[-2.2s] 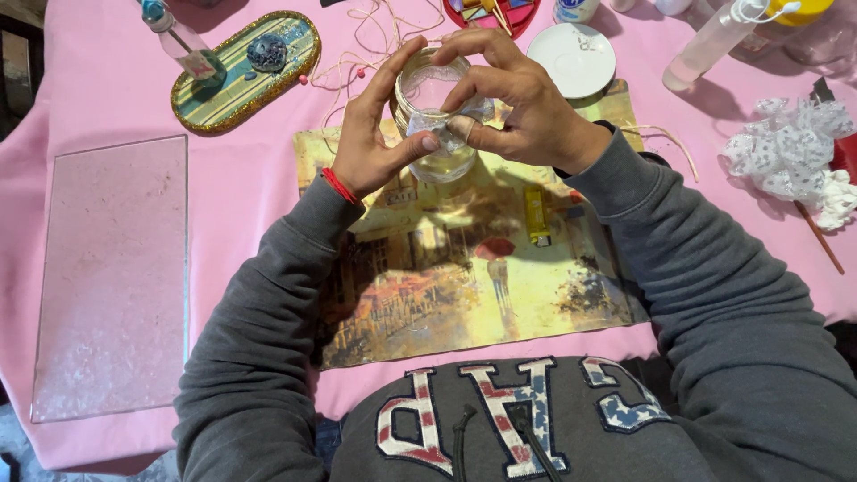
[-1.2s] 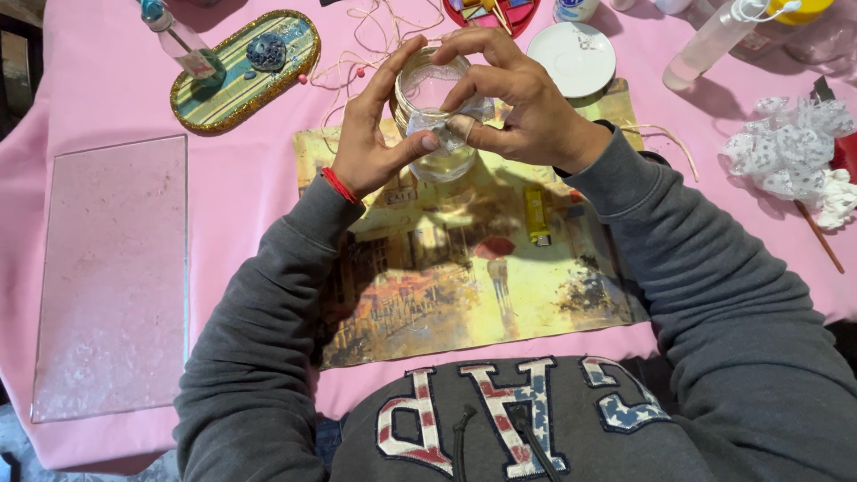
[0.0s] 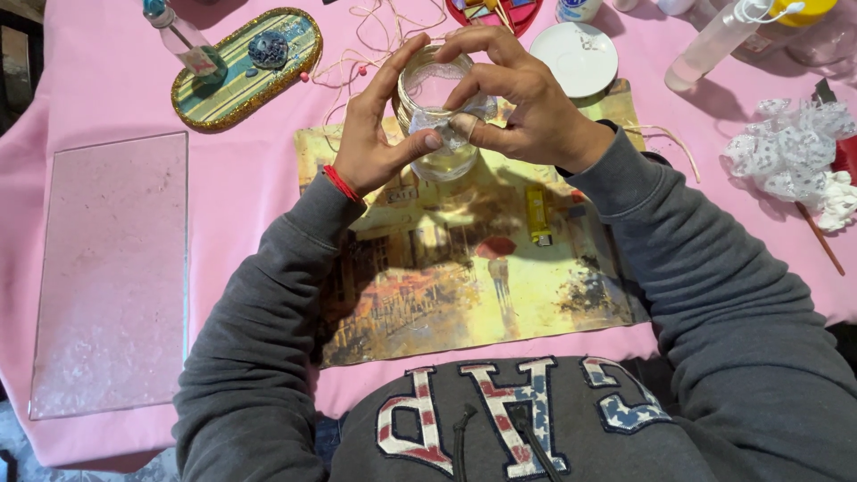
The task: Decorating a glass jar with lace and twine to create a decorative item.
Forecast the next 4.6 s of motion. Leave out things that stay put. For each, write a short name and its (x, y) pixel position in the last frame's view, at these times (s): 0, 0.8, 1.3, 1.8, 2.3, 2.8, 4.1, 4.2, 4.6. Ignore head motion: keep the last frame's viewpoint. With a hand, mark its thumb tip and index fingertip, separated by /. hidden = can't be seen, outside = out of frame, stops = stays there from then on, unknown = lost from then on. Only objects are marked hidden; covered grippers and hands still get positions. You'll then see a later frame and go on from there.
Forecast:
left hand: (439, 136)/(420, 40) (440, 135)/(418, 38) (440, 133)/(418, 38) (439, 146)/(404, 28) (473, 160)/(468, 167) (464, 152)/(473, 144) (461, 147)/(485, 154) (462, 148)/(476, 147) (465, 183)/(460, 204)

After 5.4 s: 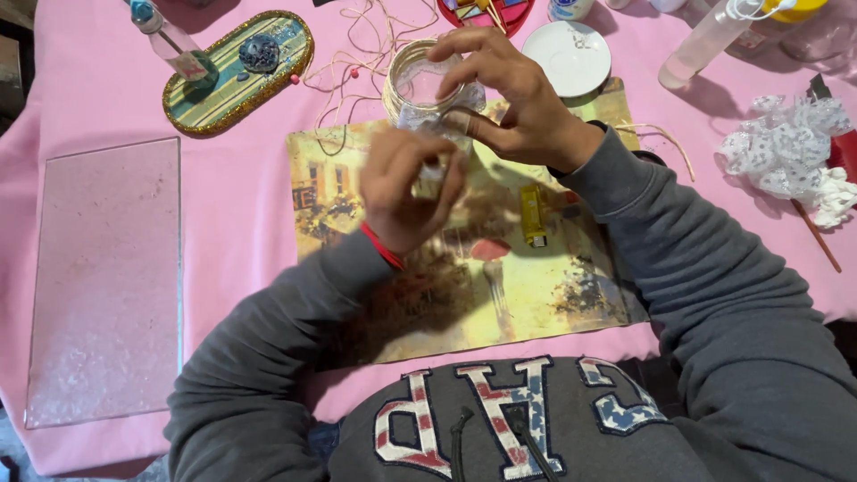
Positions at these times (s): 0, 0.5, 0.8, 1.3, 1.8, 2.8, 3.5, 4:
left hand: (459, 154)/(451, 151) (443, 114)/(443, 113) (440, 120)/(445, 119) (442, 113)/(435, 114) (466, 122)/(448, 104) (455, 112)/(451, 115) stops
right hand: (447, 112)/(445, 97) (448, 111)/(437, 84) (468, 121)/(451, 69) (527, 153)/(493, 97) (521, 161)/(486, 110) (544, 135)/(486, 80) (529, 118)/(495, 63) (524, 111)/(494, 66)

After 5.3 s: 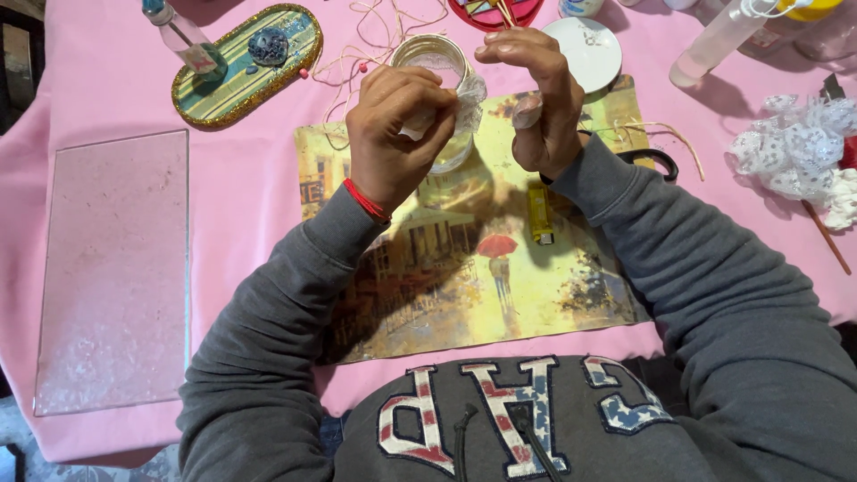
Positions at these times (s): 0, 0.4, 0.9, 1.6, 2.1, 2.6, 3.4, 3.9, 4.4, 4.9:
glass jar with white lace bow: (437, 103) (436, 104) (433, 102) (429, 104) (431, 108) (433, 122) (430, 130) stops
long piece of beige twine: (371, 51) (371, 51) (371, 51) (371, 51) (371, 51) (371, 51) (371, 51) (355, 51) (335, 159) (431, 259)
left hand: (458, 104)/(449, 106) (458, 103)/(449, 105) (373, 68)/(364, 5) (343, 78)/(396, 28) (358, 130)/(359, 84) (368, 130)/(375, 94) (332, 21)/(331, 8) (334, 43)/(328, 33) (349, 216)/(352, 207) (428, 326)/(444, 260)
right hand: (530, 108)/(500, 57) (531, 107)/(500, 57) (533, 107)/(502, 51) (519, 80)/(470, 52) (538, 89)/(483, 59) (529, 96)/(488, 74) (648, 33)/outside (721, 32)/outside (619, 118)/(571, 89) (463, 348)/(470, 349)

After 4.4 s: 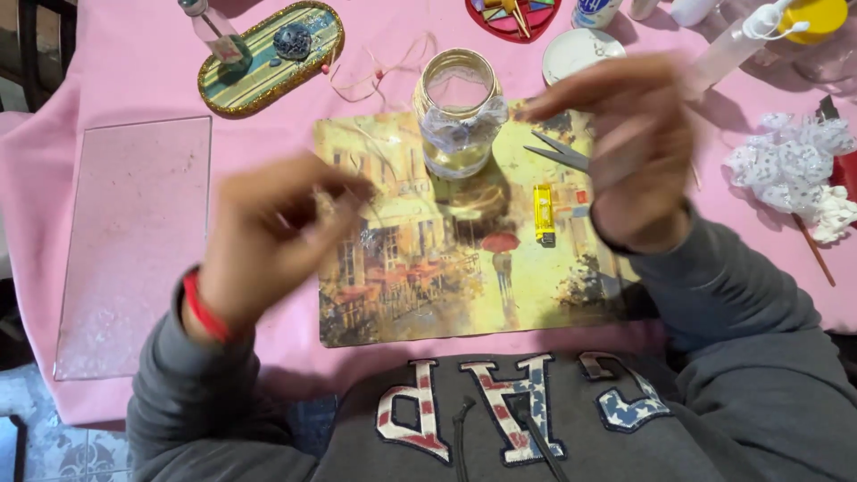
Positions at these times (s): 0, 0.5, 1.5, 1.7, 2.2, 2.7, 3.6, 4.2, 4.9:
long piece of beige twine: (371, 134) (445, 246) (535, 106) (575, 168) (500, 176) (506, 177) (484, 190) (481, 204) (481, 174)
left hand: (367, 201)/(370, 192) (433, 315)/(452, 253) (283, 158)/(297, 182) (338, 203)/(347, 217) (434, 147)/(449, 175) (427, 140)/(453, 162) (399, 136)/(411, 136) (445, 162)/(420, 128) (464, 170)/(459, 140)
right hand: (631, 117)/(588, 88) (469, 334)/(475, 337) (837, 17)/(837, 66) (660, 114)/(651, 106) (500, 162)/(493, 178) (523, 122)/(509, 145) (472, 174)/(471, 199) (466, 200)/(449, 202) (455, 190)/(450, 158)

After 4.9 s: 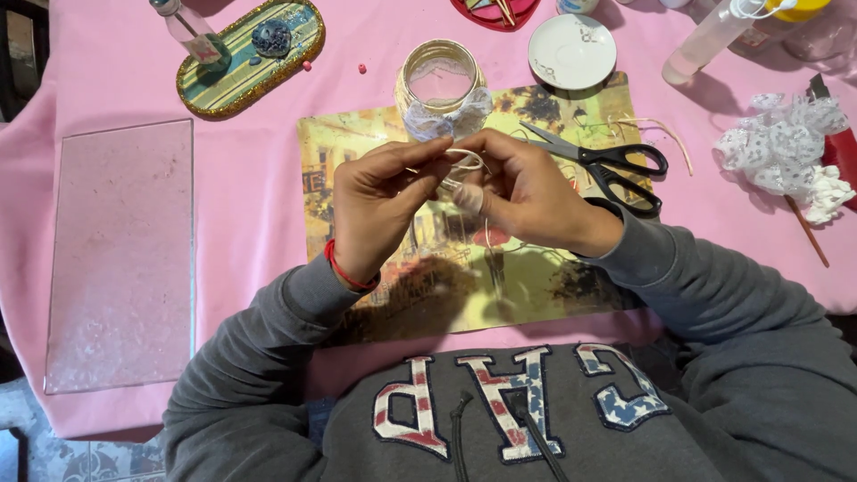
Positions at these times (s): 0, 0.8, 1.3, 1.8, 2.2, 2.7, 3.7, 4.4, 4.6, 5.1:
long piece of beige twine: (467, 174) (487, 186) (502, 203) (470, 199) (485, 191) (489, 218) (446, 186) (443, 226) (447, 199) (453, 195)
left hand: (455, 169)/(448, 139) (406, 167)/(411, 171) (319, 303)/(384, 221) (488, 151)/(528, 145) (500, 167)/(509, 186) (500, 193)/(485, 213) (436, 157)/(441, 187) (472, 163)/(467, 195) (461, 155)/(453, 187) (454, 173)/(457, 189)
right hand: (445, 190)/(440, 158) (520, 137)/(531, 165) (529, 119)/(529, 141) (556, 74)/(549, 78) (546, 83)/(552, 109) (553, 110)/(572, 137) (593, 38)/(602, 35) (490, 182)/(457, 146) (514, 152)/(523, 161) (548, 102)/(539, 104)

